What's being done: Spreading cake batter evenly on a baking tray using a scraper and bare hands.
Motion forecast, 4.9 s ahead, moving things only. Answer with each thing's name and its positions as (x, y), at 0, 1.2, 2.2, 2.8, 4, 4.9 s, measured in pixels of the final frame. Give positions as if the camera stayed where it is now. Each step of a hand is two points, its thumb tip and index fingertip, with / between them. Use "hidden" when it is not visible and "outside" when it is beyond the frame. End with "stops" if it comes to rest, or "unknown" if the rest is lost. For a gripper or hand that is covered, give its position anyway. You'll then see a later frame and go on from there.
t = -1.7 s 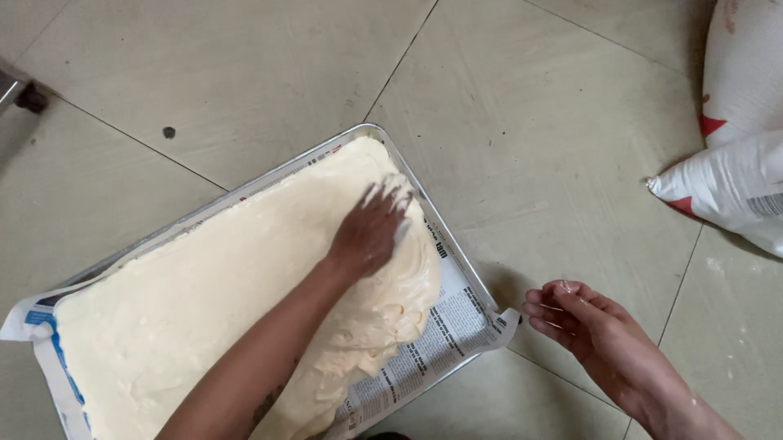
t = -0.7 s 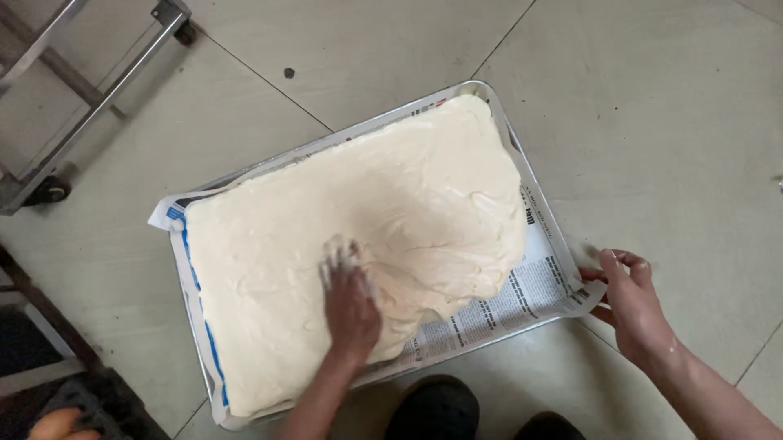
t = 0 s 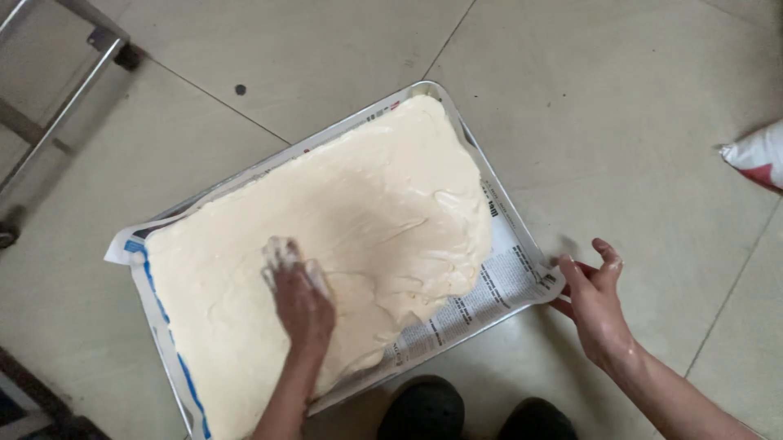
paper-lined metal baking tray of batter: (330, 264) (323, 242) stops
left hand: (313, 264)/(290, 240) (441, 258)/(457, 250) (479, 263)/(493, 256) (460, 265)/(473, 253) (467, 263)/(488, 249) (468, 266)/(493, 261)
right hand: (567, 261)/(595, 246) (510, 301)/(513, 262) (524, 319)/(509, 267) stops

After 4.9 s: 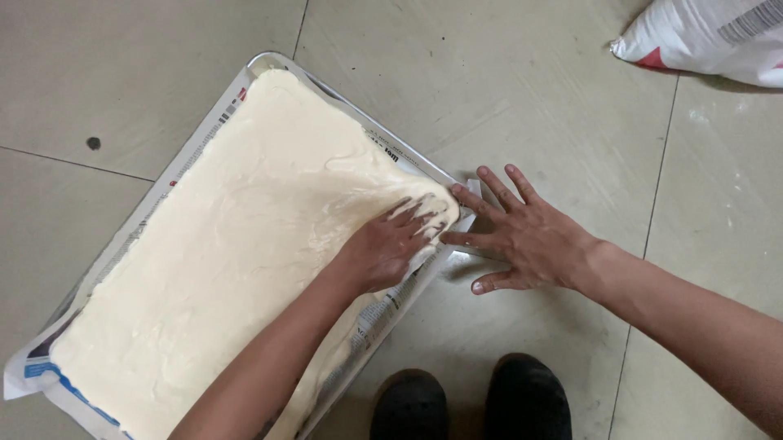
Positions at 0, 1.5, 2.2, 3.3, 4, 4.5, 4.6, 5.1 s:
left hand: (402, 250)/(427, 236) (358, 238)/(367, 210) (351, 201)/(368, 174) (333, 165)/(338, 143) (395, 233)/(413, 211) (364, 214)/(379, 187) (372, 218)/(380, 186) (394, 218)/(399, 185)
right hand: (468, 293)/(442, 240) (469, 302)/(438, 242) (469, 301)/(438, 243) (463, 303)/(439, 242) (462, 301)/(440, 241) (465, 275)/(452, 210) (482, 232)/(502, 197) (479, 233)/(492, 207)

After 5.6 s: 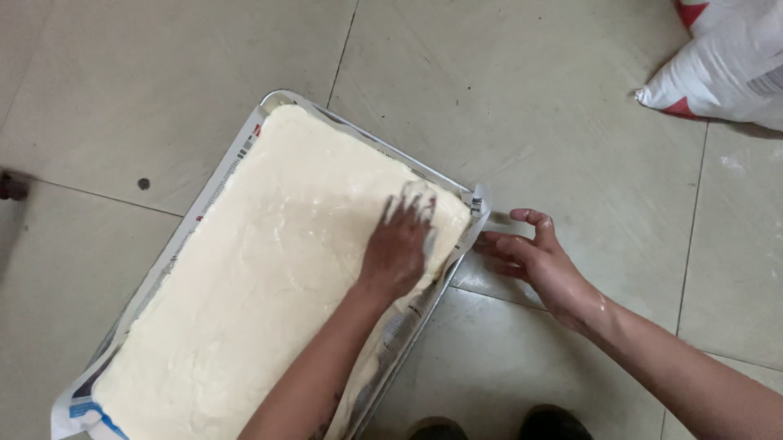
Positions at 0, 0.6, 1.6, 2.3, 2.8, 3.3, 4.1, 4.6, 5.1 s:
paper-lined metal baking tray of batter: (264, 306) (264, 302) (273, 272) (274, 268) (288, 250) (315, 254) (302, 240) (301, 234) (307, 233)
left hand: (423, 238)/(431, 213) (431, 255)/(447, 230) (388, 219)/(397, 191) (376, 265)/(388, 236) (324, 268)/(335, 230) (384, 252)/(384, 218) (408, 285)/(416, 264) (399, 173)/(403, 145) (396, 277)/(410, 253)
right hand: (501, 241)/(514, 214) (496, 262)/(511, 239) (448, 192)/(458, 174) (406, 296)/(414, 276) (409, 235)/(424, 215) (434, 232)/(459, 211) (440, 258)/(449, 243) (461, 262)/(471, 246) (465, 260)/(474, 248)

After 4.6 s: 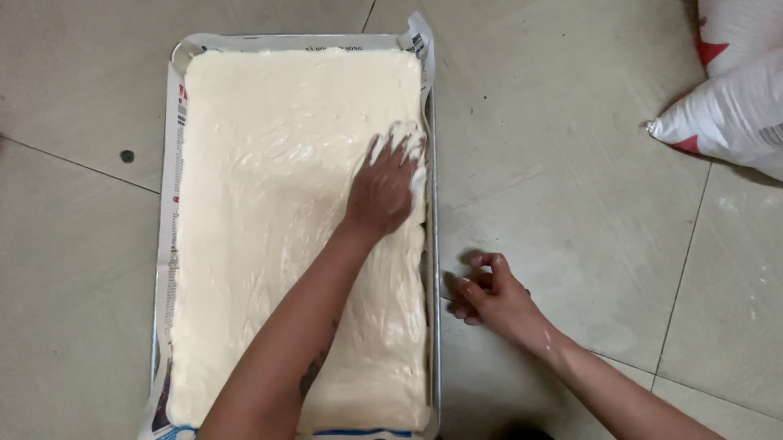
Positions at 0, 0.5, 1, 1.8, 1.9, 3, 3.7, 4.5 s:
paper-lined metal baking tray of batter: (301, 232) (307, 232) (307, 231) (318, 228) stops
left hand: (407, 185)/(415, 158) (392, 289)/(408, 266) (388, 363)/(393, 354) (419, 315)/(429, 305) (409, 340)/(419, 332) (336, 145)/(340, 121) (302, 125)/(303, 102) (254, 166)/(249, 149)
right hand: (460, 283)/(470, 268) (463, 281)/(473, 270) (439, 305)/(446, 286) (528, 245)/(527, 248) (530, 245)/(529, 248) (528, 237)/(515, 245) (500, 216)/(489, 225) (506, 212)/(493, 218)

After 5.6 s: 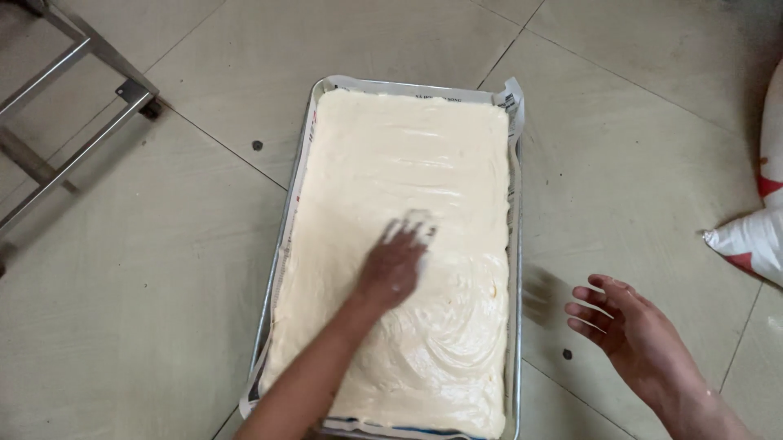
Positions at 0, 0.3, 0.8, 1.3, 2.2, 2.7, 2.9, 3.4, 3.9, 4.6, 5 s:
paper-lined metal baking tray of batter: (396, 253) (396, 253) (396, 253) (396, 253) (396, 253) (396, 253) (402, 244) (372, 226) (335, 267) (324, 270) (337, 280)
left hand: (422, 257)/(430, 231) (347, 246)/(352, 221) (340, 282)/(345, 252) (366, 326)/(381, 292) (381, 385)/(397, 341) (389, 407)/(398, 370) (316, 382)/(317, 354) (301, 352)/(297, 338) (253, 339)/(260, 312) (326, 223)/(322, 215) (486, 199)/(470, 196)
right hand: (610, 280)/(590, 284) (610, 283)/(586, 283) (609, 289)/(584, 288) (588, 289)/(566, 288) (560, 285)/(542, 285) (526, 305)/(521, 305) (518, 306)/(529, 299) (423, 324)/(445, 318) (353, 394)/(363, 396) (467, 286)/(487, 285) (501, 329)/(503, 343)

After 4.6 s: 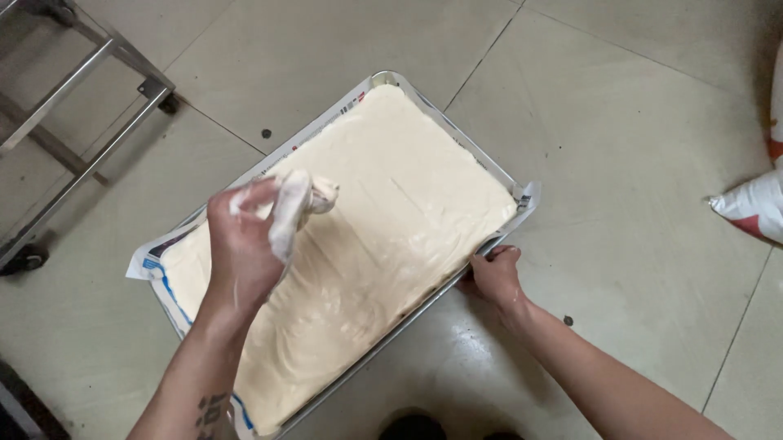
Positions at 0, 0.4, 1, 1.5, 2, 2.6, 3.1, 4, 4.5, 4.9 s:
paper-lined metal baking tray of batter: (330, 247) (339, 253) (347, 251) stops
left hand: (312, 191)/(309, 184) (473, 165)/(458, 164) (435, 249)/(460, 216) (441, 242)/(456, 216) (427, 271)/(447, 247) (438, 247)/(463, 227) (427, 280)/(458, 261) (411, 323)/(435, 299) (362, 333)/(390, 308) (385, 303)/(404, 273)
right hand: (470, 257)/(490, 256) (502, 296)/(506, 310) (550, 287)/(546, 299) (551, 290)/(544, 303) (549, 289)/(541, 302) (544, 291)/(538, 304) (540, 288)/(533, 300) (547, 279)/(536, 288) (559, 270)/(551, 278) (558, 263)/(553, 265)

